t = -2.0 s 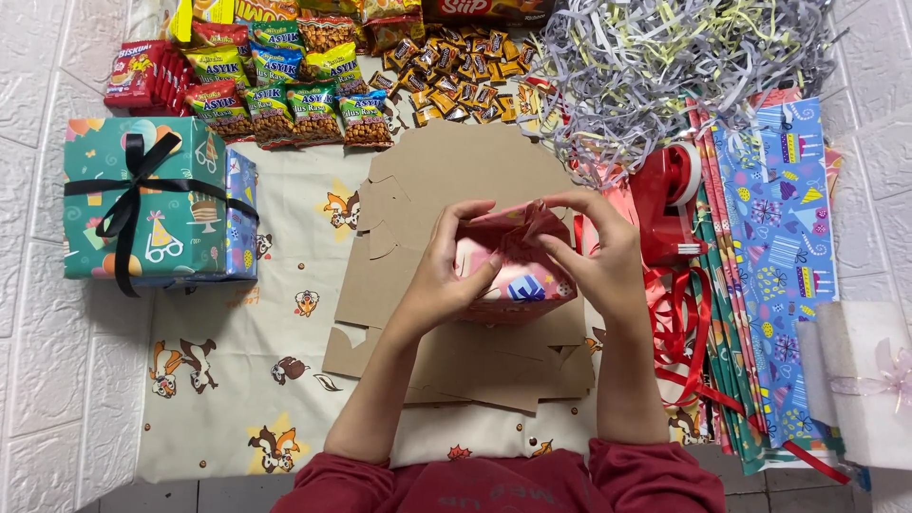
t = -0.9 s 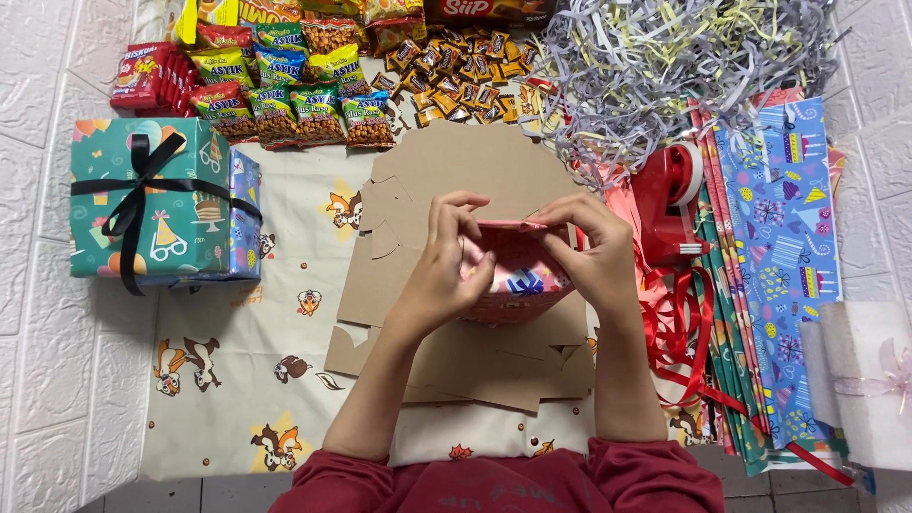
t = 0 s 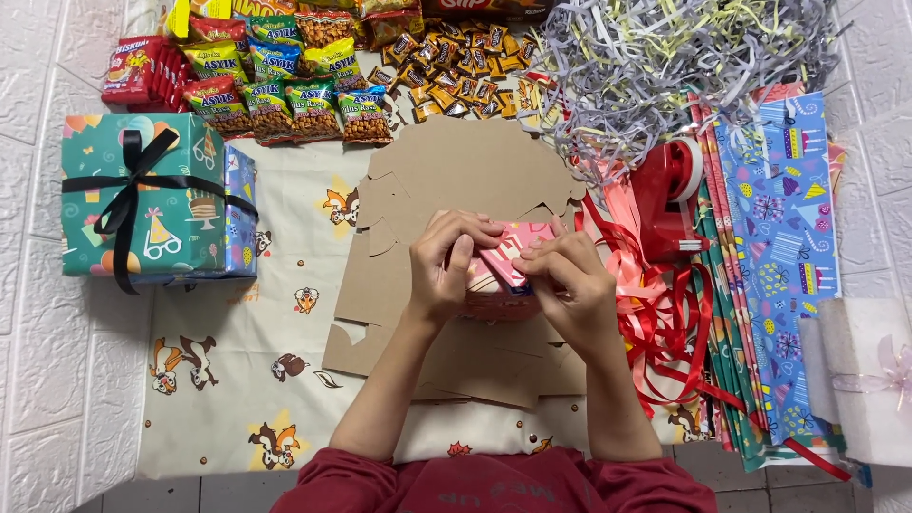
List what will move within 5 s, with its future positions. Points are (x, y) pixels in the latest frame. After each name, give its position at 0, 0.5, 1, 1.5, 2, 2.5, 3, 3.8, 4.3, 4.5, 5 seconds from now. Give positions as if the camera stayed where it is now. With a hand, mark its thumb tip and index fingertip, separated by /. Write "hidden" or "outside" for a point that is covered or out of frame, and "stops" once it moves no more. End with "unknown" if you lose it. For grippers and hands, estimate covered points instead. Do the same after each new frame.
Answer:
left hand: (467, 236)/(495, 249) (454, 227)/(489, 250) (486, 278)/(500, 271) (508, 294)/(509, 277) (507, 294)/(509, 280) (506, 299)/(511, 281) (505, 297)/(512, 281) (504, 290)/(510, 279) (506, 273)/(507, 244) (492, 289)/(495, 233) (472, 296)/(466, 188)
right hand: (518, 260)/(519, 266) (512, 296)/(509, 286) (521, 287)/(508, 293) (536, 313)/(511, 257) (553, 287)/(523, 258) (511, 251)/(490, 213) (507, 251)/(482, 218) (523, 251)/(499, 221) (525, 287)/(518, 263) (536, 281)/(523, 265) (541, 275)/(515, 273)

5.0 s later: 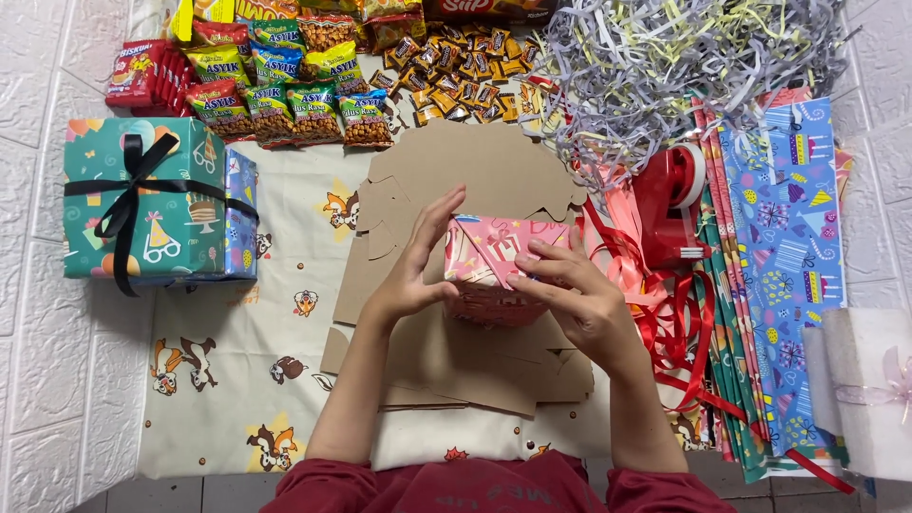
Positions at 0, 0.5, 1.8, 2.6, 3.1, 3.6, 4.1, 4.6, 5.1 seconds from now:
left hand: (466, 304)/(463, 195) (468, 274)/(466, 206) (502, 281)/(505, 284) (510, 274)/(508, 267) stops
right hand: (536, 284)/(510, 282) (535, 290)/(510, 291) (517, 282)/(520, 272) (515, 279)/(517, 274) (517, 278)/(515, 269) (650, 243)/(651, 236) (708, 237)/(708, 230) (734, 235)/(739, 218) (723, 211)/(726, 201)

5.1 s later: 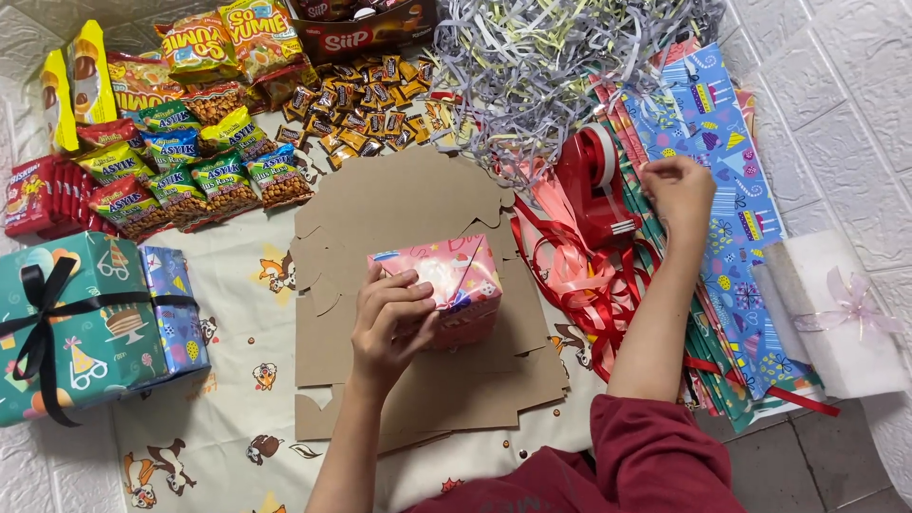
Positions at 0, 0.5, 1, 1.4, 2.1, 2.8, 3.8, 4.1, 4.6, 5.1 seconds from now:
left hand: (438, 308)/(433, 302) (440, 309)/(432, 304) (437, 308)/(432, 302) (437, 308)/(430, 302) (436, 307)/(429, 302) (436, 306)/(429, 301) (439, 302)/(425, 296) (433, 297)/(421, 289) stops
right hand: (645, 178)/(645, 168) (620, 205)/(625, 207) (618, 208)/(624, 209) (622, 202)/(630, 211) (626, 233)/(627, 240) (628, 234)/(630, 242) (522, 285)/(527, 243) (454, 315)/(451, 313) (439, 293)/(438, 289) (435, 296)/(435, 285)

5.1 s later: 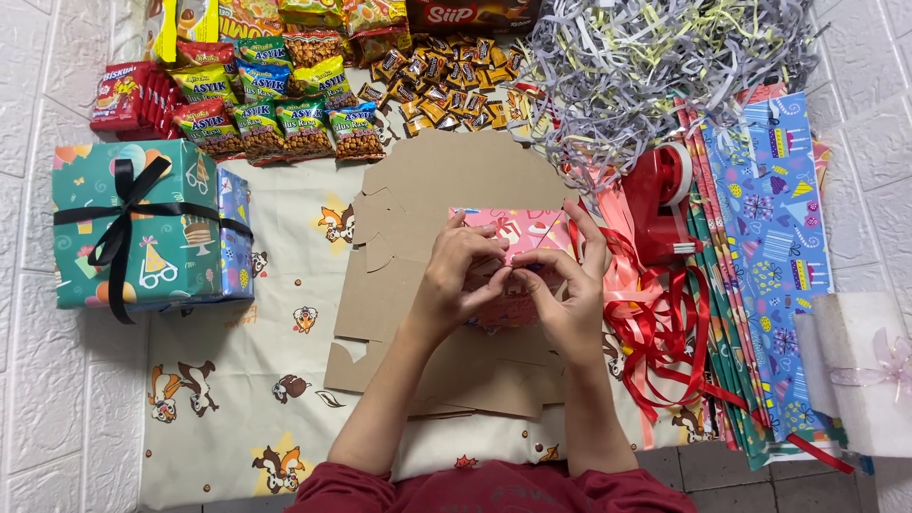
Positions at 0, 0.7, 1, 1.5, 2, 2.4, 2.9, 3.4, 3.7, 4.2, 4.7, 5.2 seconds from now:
box wrapped in pink birthday paper: (509, 264) (509, 266) (510, 266) (510, 264) (510, 264) (512, 261) (509, 259) (504, 240) (520, 237) (531, 270) (537, 271) (550, 274)
left hand: (512, 265)/(504, 255) (512, 268)/(505, 259) (512, 269)/(504, 259) (511, 266)/(505, 256) (508, 269)/(492, 248) (511, 266)/(494, 242) (454, 263)/(437, 200) (437, 298)/(446, 240) (434, 327)/(451, 256) (419, 344)/(454, 267) (439, 280)/(424, 211) (477, 280)/(475, 237)
right hand: (515, 268)/(519, 257) (529, 268)/(529, 239) (521, 271)/(522, 264) (562, 257)/(549, 245) (568, 262)/(518, 247) (519, 269)/(567, 210) (541, 276)/(595, 207) (596, 274)/(573, 221) (631, 298)/(598, 236) (654, 318)/(599, 253) (572, 331)/(634, 268) (582, 348)/(656, 292)

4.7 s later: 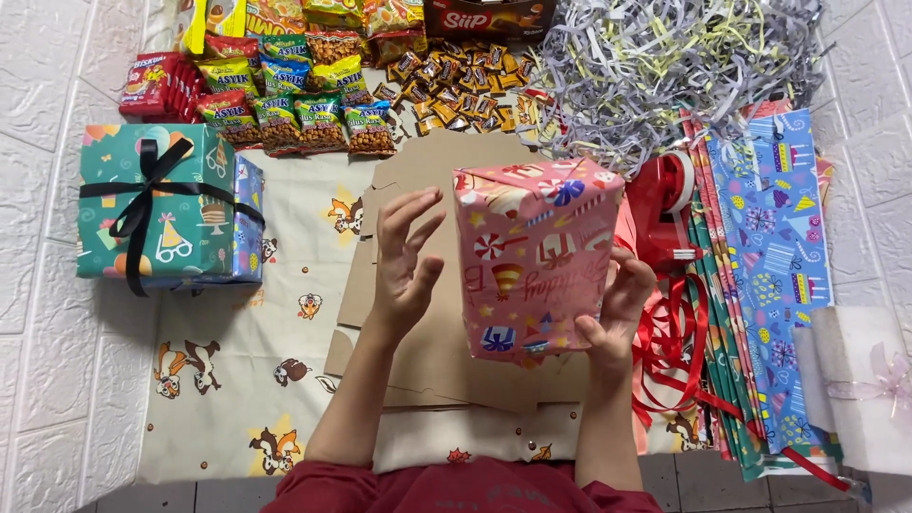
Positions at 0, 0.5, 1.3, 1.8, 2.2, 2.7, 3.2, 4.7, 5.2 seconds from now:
box wrapped in pink birthday paper: (536, 262) (547, 261) (540, 255) (512, 217) (525, 221) (493, 237) (507, 279) (509, 267) (512, 264)
left hand: (439, 259)/(429, 195) (475, 256)/(475, 215) (470, 245)/(475, 209) (499, 270)/(436, 205) (529, 274)/(450, 223) (470, 228)/(413, 174) (447, 213)/(481, 233) (492, 301)/(490, 282) (490, 289)/(493, 289)
right hand: (567, 321)/(630, 262) (578, 340)/(651, 287) (564, 335)/(651, 272) (588, 269)/(604, 245) (577, 293)/(511, 296) (647, 279)/(641, 242) (550, 264)/(561, 218) (550, 320)/(538, 278) (543, 292)/(554, 273)

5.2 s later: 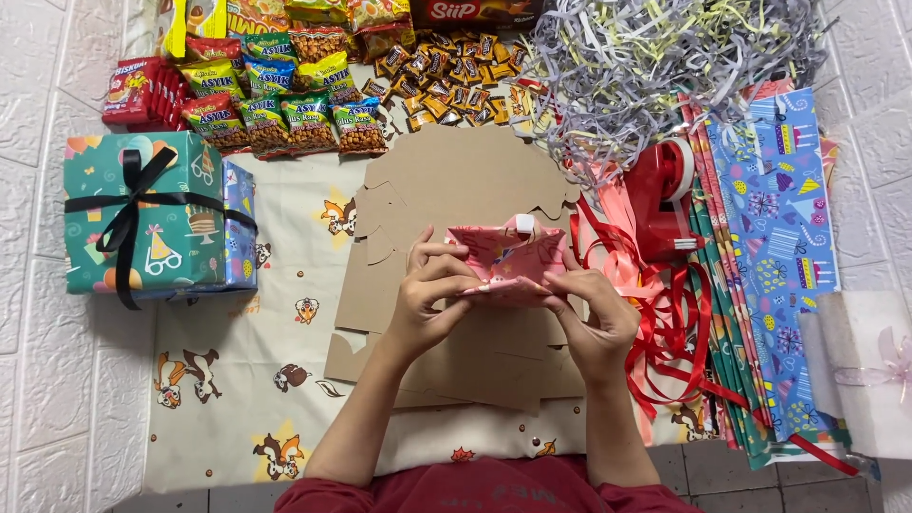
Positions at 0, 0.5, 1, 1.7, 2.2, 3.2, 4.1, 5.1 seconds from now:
box wrapped in pink birthday paper: (506, 265) (508, 267) (508, 269) (506, 266) (509, 262) (512, 266) (517, 232) (513, 229)
left hand: (484, 291)/(487, 291) (485, 296)/(470, 264) (504, 291)/(506, 284) (489, 229)/(502, 215) (496, 226)/(506, 216) (510, 245)/(511, 232) (451, 268)/(439, 219) (478, 241)/(478, 207)
right hand: (538, 294)/(549, 274) (545, 289)/(546, 291) (570, 266)/(581, 229) (542, 243)/(530, 204) (530, 235)/(539, 235) (511, 218)/(519, 210) (555, 217)/(568, 211) (516, 261)/(528, 229)

